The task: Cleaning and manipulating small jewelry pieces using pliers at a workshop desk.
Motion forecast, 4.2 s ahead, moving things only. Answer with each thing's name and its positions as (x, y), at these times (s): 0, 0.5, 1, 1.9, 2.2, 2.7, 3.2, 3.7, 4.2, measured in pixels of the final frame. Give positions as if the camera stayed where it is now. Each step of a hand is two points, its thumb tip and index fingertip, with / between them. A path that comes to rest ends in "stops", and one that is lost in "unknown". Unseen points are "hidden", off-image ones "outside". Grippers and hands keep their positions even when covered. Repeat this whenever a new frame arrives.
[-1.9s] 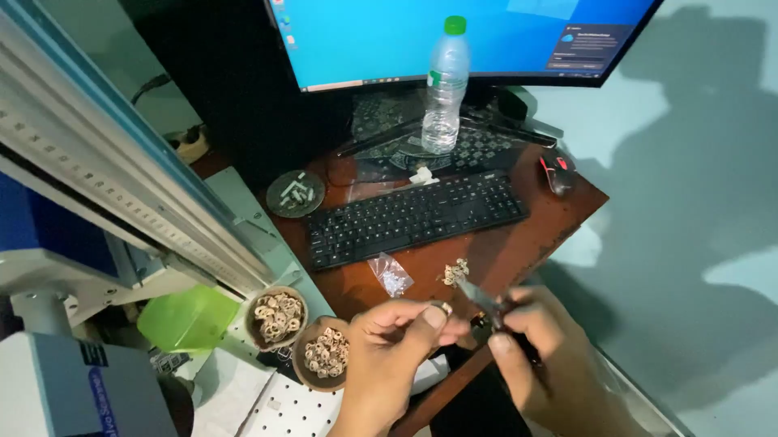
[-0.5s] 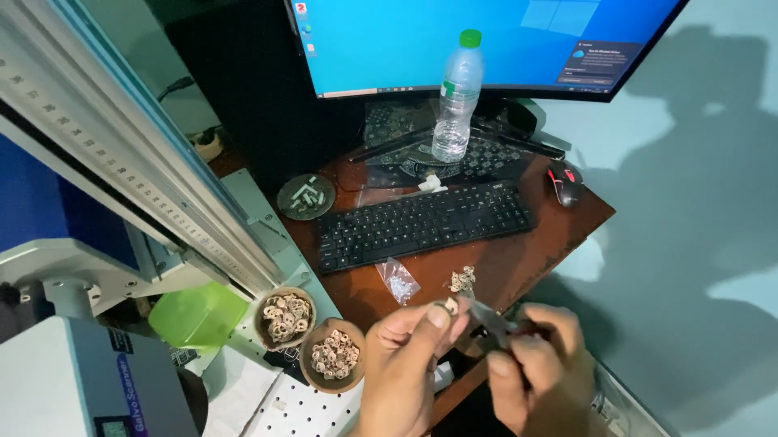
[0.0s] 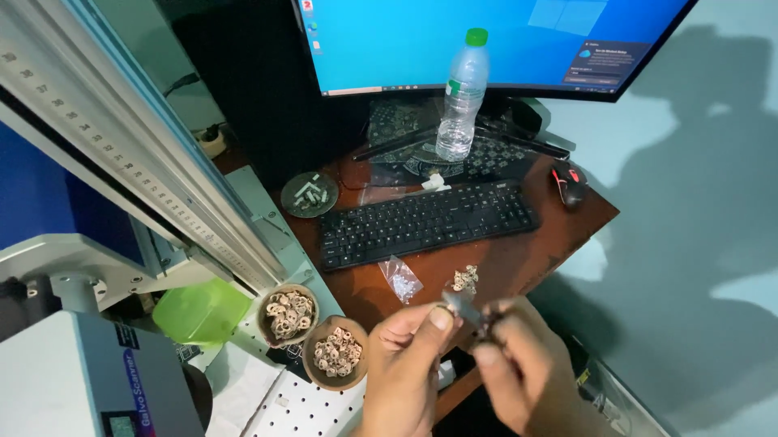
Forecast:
red-handled needle-nose pliers: (481, 324) (483, 350) (511, 339) (503, 352) (522, 361) (498, 347) (496, 340) (570, 353) (564, 391)
small gold jewelry piece: (449, 307) (446, 302) (453, 298) (465, 322) (465, 321) (467, 321) (461, 303) (504, 361) (501, 364)
left hand: (446, 314)/(453, 306) (438, 302)/(462, 304) (446, 300)/(460, 297) (467, 327)/(476, 326) (461, 321)/(471, 322) (465, 327)/(469, 325) (457, 308)/(476, 301) (492, 351)/(503, 358) (491, 344)/(512, 351)
right hand: (485, 345)/(479, 344) (501, 339)/(456, 343) (491, 367)/(494, 335) (530, 374)/(491, 337) (534, 397)/(509, 372) (517, 369)/(494, 365) (514, 365)/(500, 360) (509, 386)/(526, 357) (500, 372)/(501, 370)

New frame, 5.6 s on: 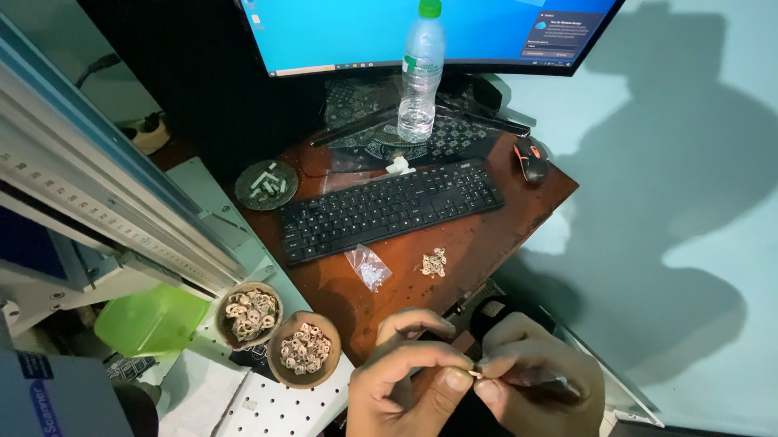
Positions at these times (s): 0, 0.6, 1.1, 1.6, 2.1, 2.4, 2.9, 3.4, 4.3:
red-handled needle-nose pliers: (550, 382) (546, 378) (542, 376) (542, 374) (539, 370) (537, 364) (506, 286) (476, 279) (415, 296)
left hand: (464, 362)/(467, 362) (470, 363)/(472, 362) (468, 363)/(474, 363) (468, 366)/(473, 364) (470, 363)/(476, 370) (470, 359)/(476, 364) (402, 290)/(400, 263) (430, 312)/(430, 291) (314, 278)/(317, 250)
right hand: (476, 371)/(486, 378) (481, 379)/(491, 391) (479, 380)/(491, 389) (481, 377)/(488, 382) (483, 374)/(488, 376) (485, 367)/(486, 368) (501, 290)/(476, 308) (461, 291)/(457, 300) (401, 326)/(416, 339)

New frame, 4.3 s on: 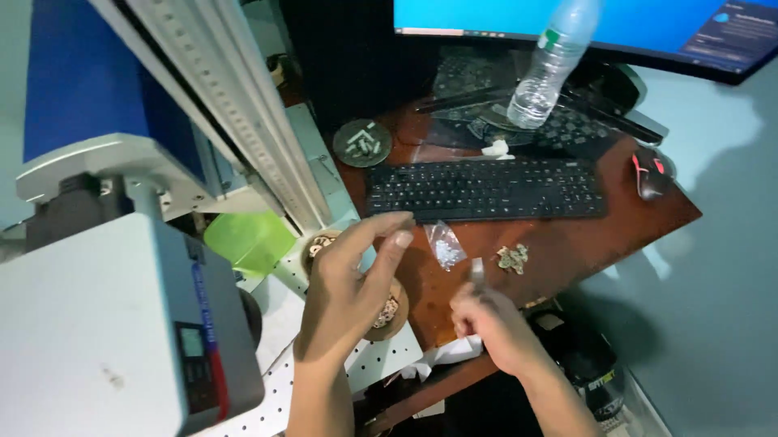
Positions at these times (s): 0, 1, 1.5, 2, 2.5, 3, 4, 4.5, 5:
red-handled needle-nose pliers: (478, 283) (380, 282) (477, 261) (500, 259) (533, 271) (541, 304) (450, 294) (449, 294) (464, 293)
small gold jewelry piece: hidden hidden (448, 282) (472, 271) (484, 281) (487, 306) (418, 234) stops
left hand: (403, 241)/(408, 214) (351, 282)/(366, 257) (426, 291)/(445, 268) (458, 275)/(466, 265) (468, 284)/(477, 272) (480, 312)/(491, 296) (416, 246)/(415, 237) stops
right hand: (457, 309)/(471, 325) (378, 290)/(378, 296) (455, 278)/(457, 294) (474, 269)/(468, 286) (496, 273)/(490, 297) (496, 298)/(496, 315) (455, 297)/(434, 268) (454, 297)/(432, 272) (459, 298)/(459, 298)

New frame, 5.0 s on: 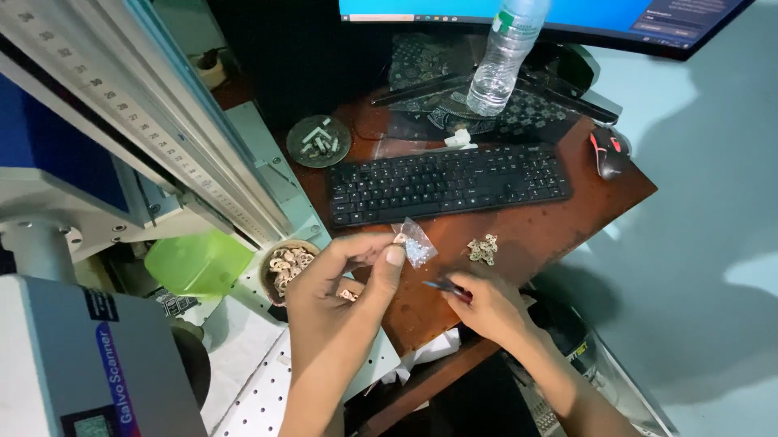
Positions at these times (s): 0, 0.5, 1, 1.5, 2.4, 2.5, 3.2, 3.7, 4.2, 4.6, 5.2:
red-handled needle-nose pliers: (453, 289) (443, 278) (581, 352) (594, 371) (612, 412) (613, 412) (617, 401) (613, 381) (599, 360) (578, 323) (595, 336)
small gold jewelry piece: (400, 239) (408, 244) (494, 306) (513, 324) (530, 358) (531, 358) (533, 360) (531, 363) (524, 347) (526, 336) (540, 358)
left hand: (395, 253)/(399, 243) (406, 259)/(409, 248) (488, 318)/(491, 308) (502, 339)/(507, 325) (521, 365)/(527, 352) (521, 367)/(524, 354) (524, 366)/(525, 368) (529, 373)/(528, 361) (520, 352)/(520, 354) (528, 354)/(521, 332) (526, 358)/(542, 350)
right hand: (448, 295)/(448, 295) (452, 288)/(447, 280) (505, 310)/(503, 313) (524, 321)/(528, 325) (540, 355)/(539, 362) (541, 355)/(540, 362) (536, 361)/(539, 353) (530, 368)/(535, 355) (533, 349)/(514, 345) (531, 329)/(530, 331) (539, 354)/(538, 365)

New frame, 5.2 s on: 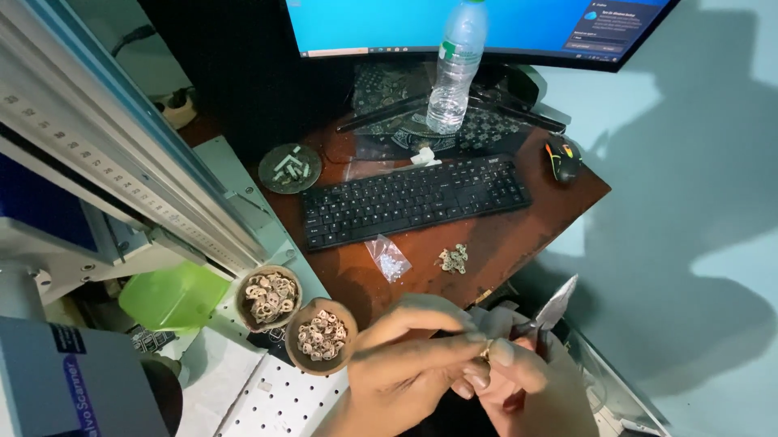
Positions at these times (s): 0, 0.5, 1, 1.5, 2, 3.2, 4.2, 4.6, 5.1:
red-handled needle-nose pliers: (537, 327) (543, 344) (555, 352) (574, 377) (558, 355) (562, 328) (562, 308) (563, 297) (554, 345)
small gold jewelry piece: (485, 351) (487, 359) (493, 367) (498, 376) (500, 366) (491, 339) (490, 332) (478, 330) (493, 345)
left hand: (466, 350)/(478, 340) (473, 357)/(471, 349) (485, 370)/(474, 356) (496, 373)/(482, 364) (489, 361)/(486, 356) (476, 335)/(476, 330) (478, 327)/(475, 326) (464, 325)/(465, 322) (479, 339)/(478, 332)
right hand: (490, 348)/(492, 359) (495, 357)/(494, 367) (506, 373)/(498, 351) (501, 385)/(506, 389) (514, 363)/(508, 361) (553, 321)/(567, 348) (558, 345)/(565, 354) (571, 307)/(584, 330) (553, 357)/(575, 369)

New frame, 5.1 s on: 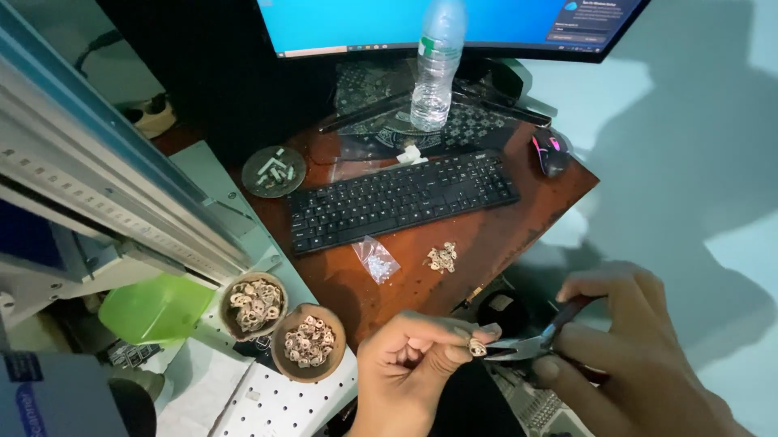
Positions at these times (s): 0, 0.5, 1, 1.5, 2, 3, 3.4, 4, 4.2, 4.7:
red-handled needle-nose pliers: (541, 344) (542, 350) (546, 359) (551, 371) (552, 370) (558, 377) (559, 379) (555, 368) (543, 373) (536, 382)
small gold jewelry piece: (477, 347) (481, 354) (481, 362) (484, 373) (485, 371) (488, 378) (492, 384) (475, 374) (467, 375) (470, 385)
left hand: (462, 342)/(461, 334) (471, 348)/(470, 341) (479, 357)/(469, 353) (486, 369)/(473, 373) (485, 366)/(474, 365) (489, 375)/(478, 373) (496, 382)/(483, 377) (467, 377)/(453, 372) (454, 377)/(446, 381) (464, 393)/(451, 394)
right hand: (540, 356)/(563, 367) (542, 360)/(573, 370) (536, 364)/(583, 377) (539, 366)/(594, 388) (538, 373)/(596, 388) (539, 383)/(599, 395) (549, 384)/(602, 395) (556, 375)/(591, 392) (547, 380)/(581, 398) (537, 386)/(572, 407)

